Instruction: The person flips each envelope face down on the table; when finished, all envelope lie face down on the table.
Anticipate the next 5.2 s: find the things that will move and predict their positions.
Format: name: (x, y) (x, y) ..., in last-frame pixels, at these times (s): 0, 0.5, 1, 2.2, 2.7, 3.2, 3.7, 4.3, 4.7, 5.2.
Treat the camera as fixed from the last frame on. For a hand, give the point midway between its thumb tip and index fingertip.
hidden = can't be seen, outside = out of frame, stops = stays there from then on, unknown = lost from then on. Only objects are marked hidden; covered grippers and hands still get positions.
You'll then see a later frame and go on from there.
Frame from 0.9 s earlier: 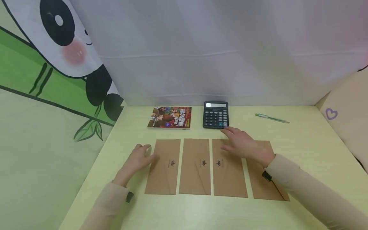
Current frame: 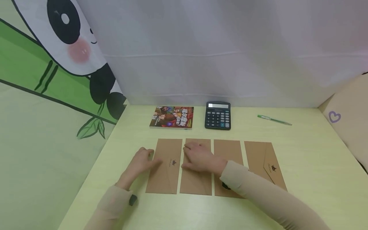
left hand: (152, 155) (153, 157) (153, 158) (153, 157) (153, 158) (153, 158) (150, 156) (149, 153) (149, 150) (150, 147)
right hand: (178, 157) (172, 162) (172, 163) (173, 164) (173, 164) (173, 165) (173, 165) (172, 164) (169, 165) (166, 161)

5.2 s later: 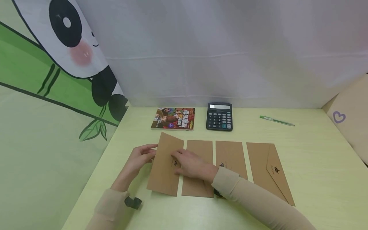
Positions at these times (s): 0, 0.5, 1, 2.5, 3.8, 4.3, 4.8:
left hand: (152, 149) (156, 147) (162, 149) (165, 151) (156, 156) (153, 158) (153, 159)
right hand: (167, 163) (164, 157) (163, 154) (163, 146) (171, 156) (171, 161) (173, 168)

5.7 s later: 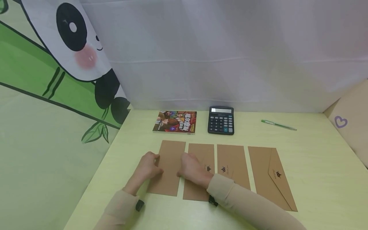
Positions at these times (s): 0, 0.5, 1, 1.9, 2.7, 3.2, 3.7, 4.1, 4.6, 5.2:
left hand: (156, 163) (156, 163) (168, 161) (181, 173) (182, 170) (180, 169) (184, 167) (185, 163) (185, 164) (184, 167)
right hand: (175, 171) (175, 171) (181, 170) (203, 168) (208, 171) stops

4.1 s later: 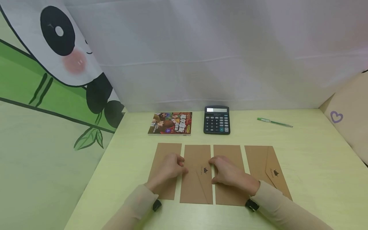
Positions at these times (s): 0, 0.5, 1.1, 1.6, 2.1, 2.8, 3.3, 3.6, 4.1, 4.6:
left hand: (181, 165) (182, 166) (181, 169) (180, 169) (180, 168) (179, 164) (181, 160) (181, 158) (185, 156) (188, 154)
right hand: (205, 173) (205, 173) (205, 173) (205, 173) (205, 173) (205, 172) (203, 171) (202, 170) (197, 167) (195, 163)

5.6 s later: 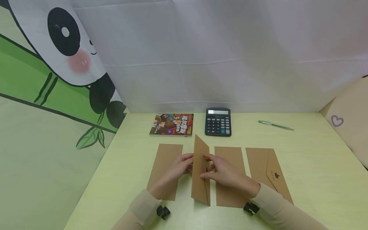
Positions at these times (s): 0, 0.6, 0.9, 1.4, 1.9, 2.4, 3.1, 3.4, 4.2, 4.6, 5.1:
left hand: (192, 156) (195, 164) (196, 164) (196, 163) (196, 163) (195, 163) (192, 165) (190, 165) (184, 167) (183, 171) (182, 174)
right hand: (196, 164) (195, 163) (195, 163) (195, 162) (195, 159) (197, 157) (202, 157) (204, 159) (208, 165) (207, 166) (205, 173)

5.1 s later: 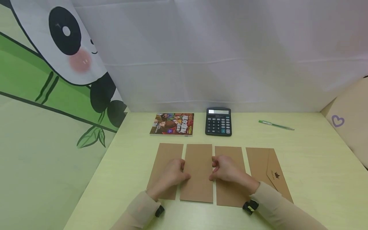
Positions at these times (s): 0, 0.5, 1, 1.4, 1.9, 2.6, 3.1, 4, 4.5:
left hand: (183, 173) (183, 174) (183, 173) (184, 173) (184, 173) (187, 170) (197, 164) (206, 175) (210, 176)
right hand: (205, 172) (204, 173) (205, 172) (205, 172) (204, 173) (206, 165) (213, 167) (228, 165) (231, 166)

